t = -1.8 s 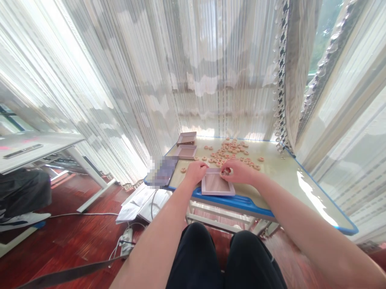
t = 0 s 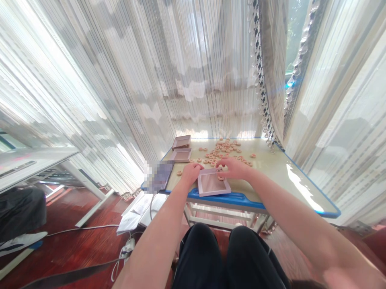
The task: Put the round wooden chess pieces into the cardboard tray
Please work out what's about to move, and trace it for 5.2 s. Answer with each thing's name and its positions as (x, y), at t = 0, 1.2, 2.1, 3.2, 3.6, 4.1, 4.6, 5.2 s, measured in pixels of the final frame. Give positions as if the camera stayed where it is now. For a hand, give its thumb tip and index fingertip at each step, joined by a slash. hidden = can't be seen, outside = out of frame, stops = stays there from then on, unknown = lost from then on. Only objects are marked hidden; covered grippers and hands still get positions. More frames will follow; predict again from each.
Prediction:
round wooden chess piece: hidden hidden (196, 163) (207, 168) (223, 168) (221, 169) (220, 168) (218, 172)
left hand: (198, 168)/(204, 170) (194, 162)/(194, 165) (197, 164)/(197, 159) (207, 171)/(205, 159) (200, 167)/(200, 167) (198, 168)/(202, 170) stops
right hand: (218, 175)/(216, 170) (218, 166)/(217, 168) (219, 166)/(218, 168) (209, 169)/(206, 167) (222, 168)/(218, 168) (222, 170)/(216, 171) (219, 170)/(216, 171) (217, 173)/(216, 174)

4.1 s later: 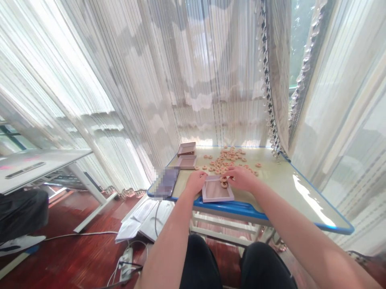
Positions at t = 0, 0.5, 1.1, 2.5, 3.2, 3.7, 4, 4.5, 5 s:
left hand: (205, 175)/(208, 177) (205, 176)/(209, 175) (205, 177)/(210, 176) (207, 177)/(211, 176) (208, 178)/(211, 177) (207, 174)/(208, 167) (208, 176)/(211, 174) (215, 159)/(216, 159) (210, 155)/(210, 157)
right hand: (229, 178)/(222, 179) (226, 178)/(223, 179) (224, 181)/(223, 182) (243, 170)/(241, 170) (241, 170)/(241, 172) (234, 177)/(231, 176) (237, 165)/(236, 166) (245, 162)/(240, 152) (245, 172)/(244, 166)

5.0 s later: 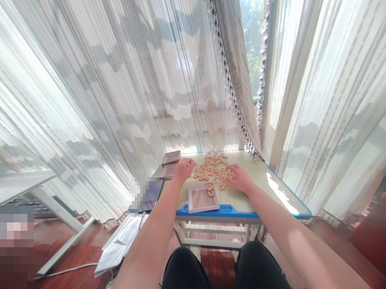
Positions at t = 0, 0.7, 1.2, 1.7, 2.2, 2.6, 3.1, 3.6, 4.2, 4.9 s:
round wooden chess piece: hidden hidden hidden hidden hidden hidden hidden (228, 178) (215, 185) (215, 191)
left hand: (193, 164)/(193, 166) (193, 174)/(192, 181) (194, 173)/(194, 180) (194, 174)/(194, 180) (201, 182)/(201, 185) (202, 186)/(204, 188) (206, 185)/(207, 185) (206, 185)/(207, 186) (202, 185)/(206, 185) (202, 185)/(206, 185)
right hand: (226, 177)/(224, 171) (223, 186)/(221, 184) (221, 188)/(219, 188) (226, 183)/(223, 183) (219, 186)/(215, 184) (236, 176)/(231, 174) (235, 176)/(231, 175) (229, 177)/(229, 178) (214, 187)/(213, 185) (214, 193)/(214, 195)

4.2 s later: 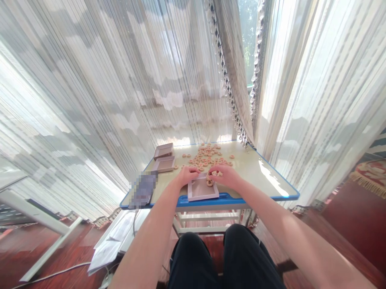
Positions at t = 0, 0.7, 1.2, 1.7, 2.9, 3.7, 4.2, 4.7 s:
right hand: (210, 177)/(209, 174) (210, 182)/(210, 184) (211, 184)/(208, 185) (210, 184)/(203, 171) (213, 183)/(205, 177) (211, 179)/(208, 178) (215, 184)/(207, 175) (214, 182)/(208, 176)

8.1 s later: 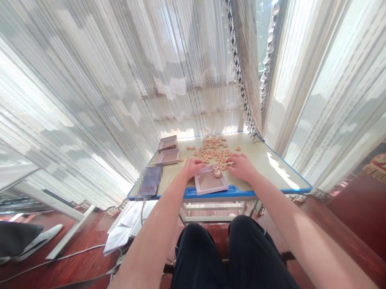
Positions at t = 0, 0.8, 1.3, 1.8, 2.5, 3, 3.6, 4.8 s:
right hand: (229, 165)/(226, 163) (238, 157)/(233, 155) (242, 156)/(241, 147) (240, 158)/(235, 157) (242, 161)/(234, 159) (235, 161)/(234, 163) (234, 161)/(229, 161) (227, 170)/(224, 168)

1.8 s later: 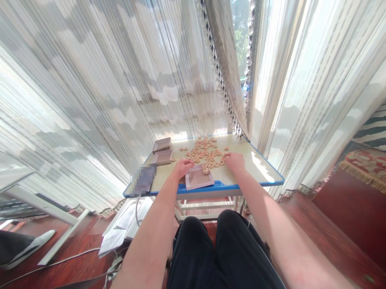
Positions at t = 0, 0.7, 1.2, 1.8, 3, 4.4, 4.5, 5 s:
round wooden chess piece: hidden hidden hidden hidden (214, 166) (200, 179) stops
right hand: (227, 157)/(223, 157) (229, 160)/(222, 159) (223, 161)/(222, 162) (221, 160)/(217, 160) (215, 169)/(213, 167) (199, 181)/(202, 178) (199, 181)/(201, 178) (201, 182)/(199, 178)

